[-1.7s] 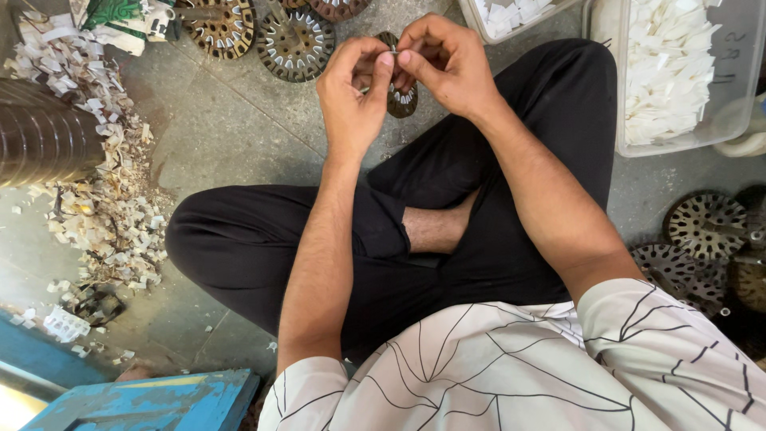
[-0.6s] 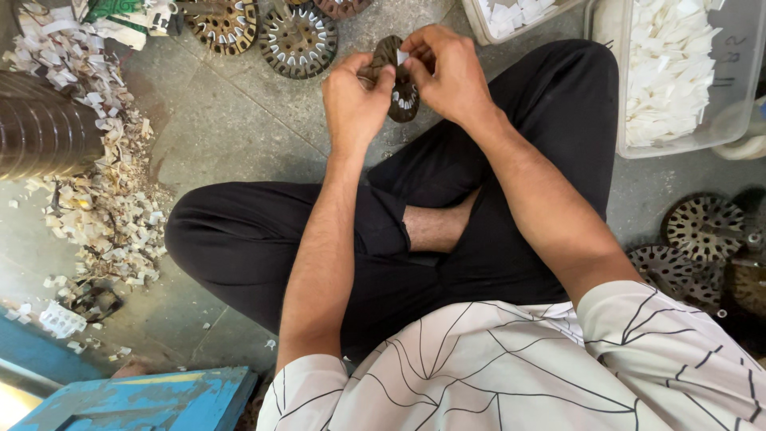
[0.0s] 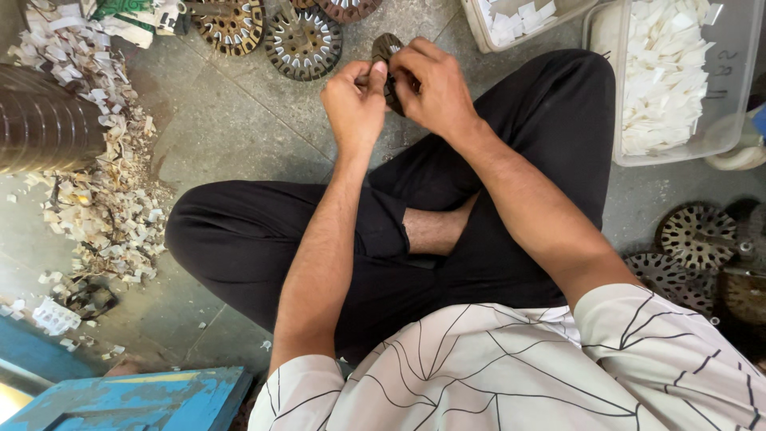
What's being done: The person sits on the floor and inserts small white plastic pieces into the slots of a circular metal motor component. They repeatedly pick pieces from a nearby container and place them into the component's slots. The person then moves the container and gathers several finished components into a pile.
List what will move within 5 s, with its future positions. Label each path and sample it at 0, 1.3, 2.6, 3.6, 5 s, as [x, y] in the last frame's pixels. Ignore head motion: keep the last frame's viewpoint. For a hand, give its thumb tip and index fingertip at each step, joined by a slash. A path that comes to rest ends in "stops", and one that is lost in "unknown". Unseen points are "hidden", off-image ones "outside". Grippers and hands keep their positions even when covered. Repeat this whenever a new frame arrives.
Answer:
round slotted metal stator with shaft: [393, 74] [403, 78] [418, 73] [417, 78] [409, 80]
left hand: [381, 63]/[383, 72] [388, 83]/[393, 62] [411, 78]/[412, 60] [407, 73]/[412, 58] [382, 74]/[389, 61]
right hand: [399, 75]/[394, 66] [410, 79]/[410, 75] [430, 72]/[429, 69] [432, 73]/[431, 69] unknown

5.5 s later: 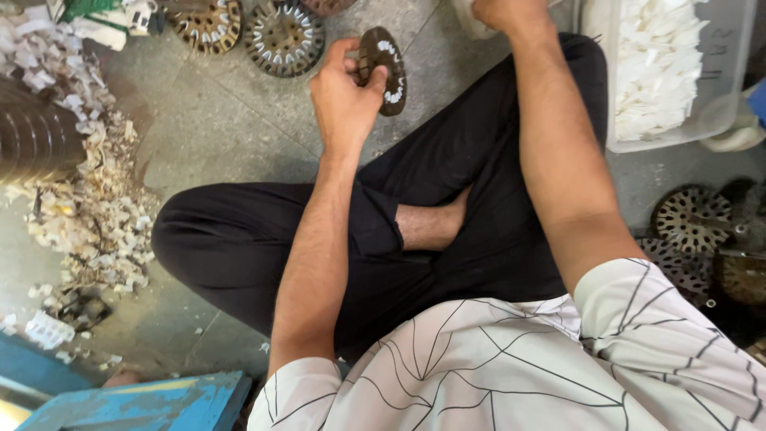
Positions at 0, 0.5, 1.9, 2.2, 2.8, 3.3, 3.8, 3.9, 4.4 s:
small white plastic insert: hidden hidden [401, 46] [402, 47] [395, 67] [405, 49] hidden hidden hidden
left hand: [382, 68]/[362, 43] [394, 56]/[392, 23] [396, 50]/[392, 42] [398, 52]/[394, 42] [393, 67]/[388, 66] [385, 52]/[371, 30] [366, 60]/[372, 60] [366, 59]/[372, 61] [368, 61]/[369, 55]

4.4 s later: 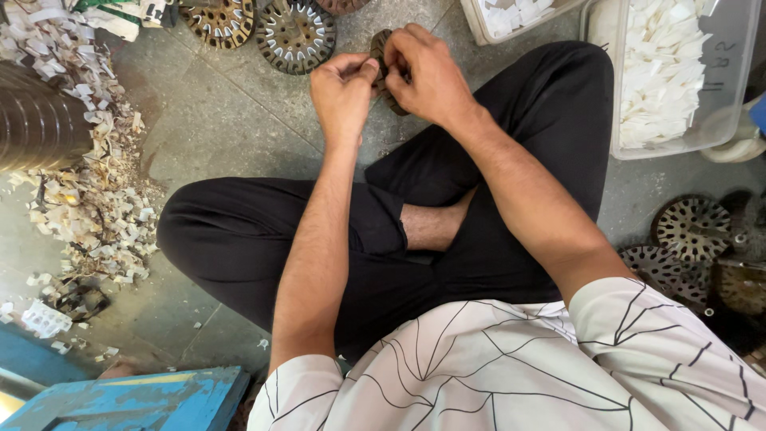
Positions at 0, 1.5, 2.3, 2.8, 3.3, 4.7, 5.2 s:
round slotted metal stator with shaft: [390, 72] [408, 74] [396, 79] [395, 77] [393, 65] [402, 70] [395, 72]
left hand: [373, 61]/[373, 55] [398, 80]/[399, 60] [370, 67]/[379, 57] [376, 56]/[372, 50] [375, 51]/[367, 39] [386, 64]/[386, 61] [384, 60]/[377, 53]
right hand: [393, 73]/[392, 61] [424, 72]/[419, 66] unknown

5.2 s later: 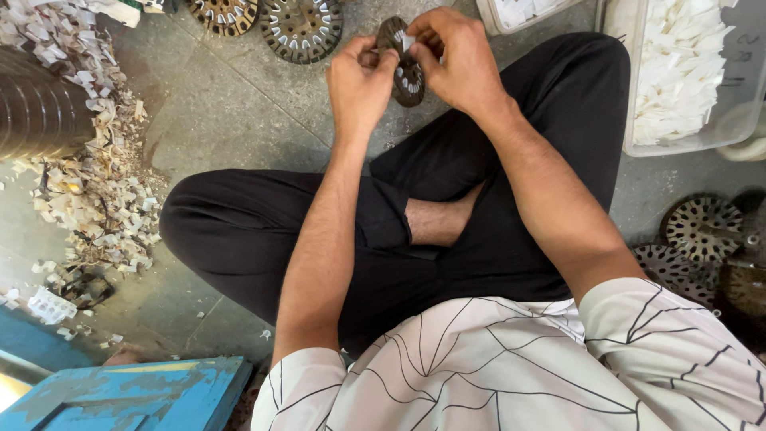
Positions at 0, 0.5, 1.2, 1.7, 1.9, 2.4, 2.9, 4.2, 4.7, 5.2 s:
round slotted metal stator with shaft: [401, 62] [398, 58] [399, 61] [400, 61] [399, 63] [401, 63] [402, 62] [419, 64] [414, 67] [428, 49]
left hand: [390, 50]/[383, 42] [385, 51]/[388, 50] [378, 53]/[379, 50] [382, 71]/[380, 49] [383, 73]/[380, 50] [381, 75]/[380, 49] [379, 66]/[379, 45] [409, 70]/[410, 49] [403, 64]/[405, 52] [425, 90]/[423, 35]
right hand: [414, 44]/[412, 28] [404, 50]/[399, 41] [403, 65]/[404, 38] [407, 60]/[401, 51] [406, 61]/[400, 52] [411, 66]/[401, 57] [418, 68]/[407, 59] [434, 62]/[431, 61] [430, 62]/[429, 62] [455, 15]/[452, 22]

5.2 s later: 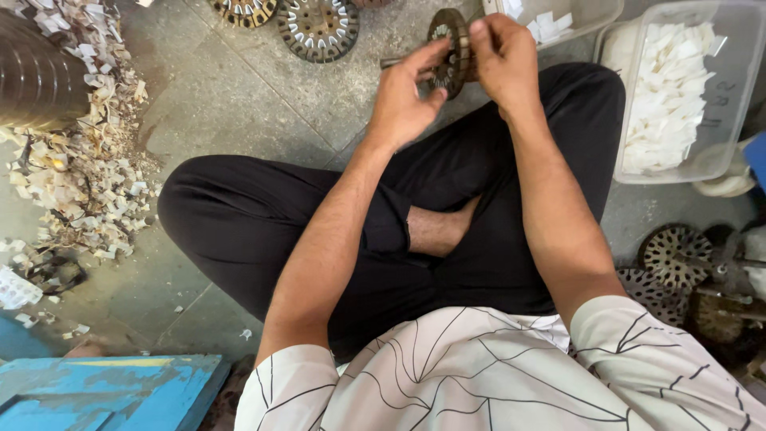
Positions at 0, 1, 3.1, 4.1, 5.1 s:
round slotted metal stator with shaft: [448, 54] [387, 54] stops
small plastic tray of white pieces: [551, 16] outside hidden hidden hidden
large clear tub of white pieces: [680, 93] [680, 93] [680, 93] [728, 105] [511, 375]
left hand: [442, 92]/[446, 39] [400, 59]/[384, 31] [425, 68]/[419, 18] [460, 158]/[461, 106] outside/[420, 328]
right hand: [476, 25]/[472, 32] [513, 21]/[503, 33] outside [709, 180]/[666, 154] [612, 417]/[590, 300]

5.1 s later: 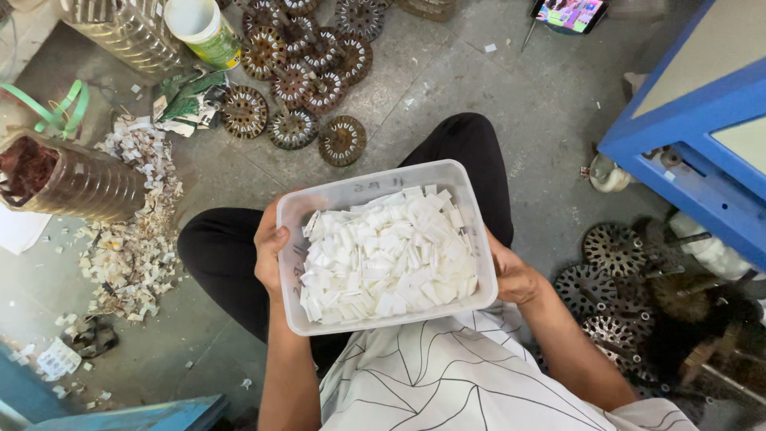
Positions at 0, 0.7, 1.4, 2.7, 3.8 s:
large clear tub of white pieces: [385, 248] [408, 294] [414, 304] [402, 278] [106, 207]
clear plastic lid marked 11-BS: hidden [428, 311] [415, 295] [400, 271] [87, 204]
left hand: [280, 231]/[302, 192] [304, 266]/[332, 230] [316, 265]/[331, 236] [325, 291]/[315, 251] [102, 278]/[103, 269]
right hand: [491, 294]/[459, 218] [512, 254]/[504, 262] [489, 220]/[467, 203] [476, 278]/[486, 213] [498, 242]/[487, 229]

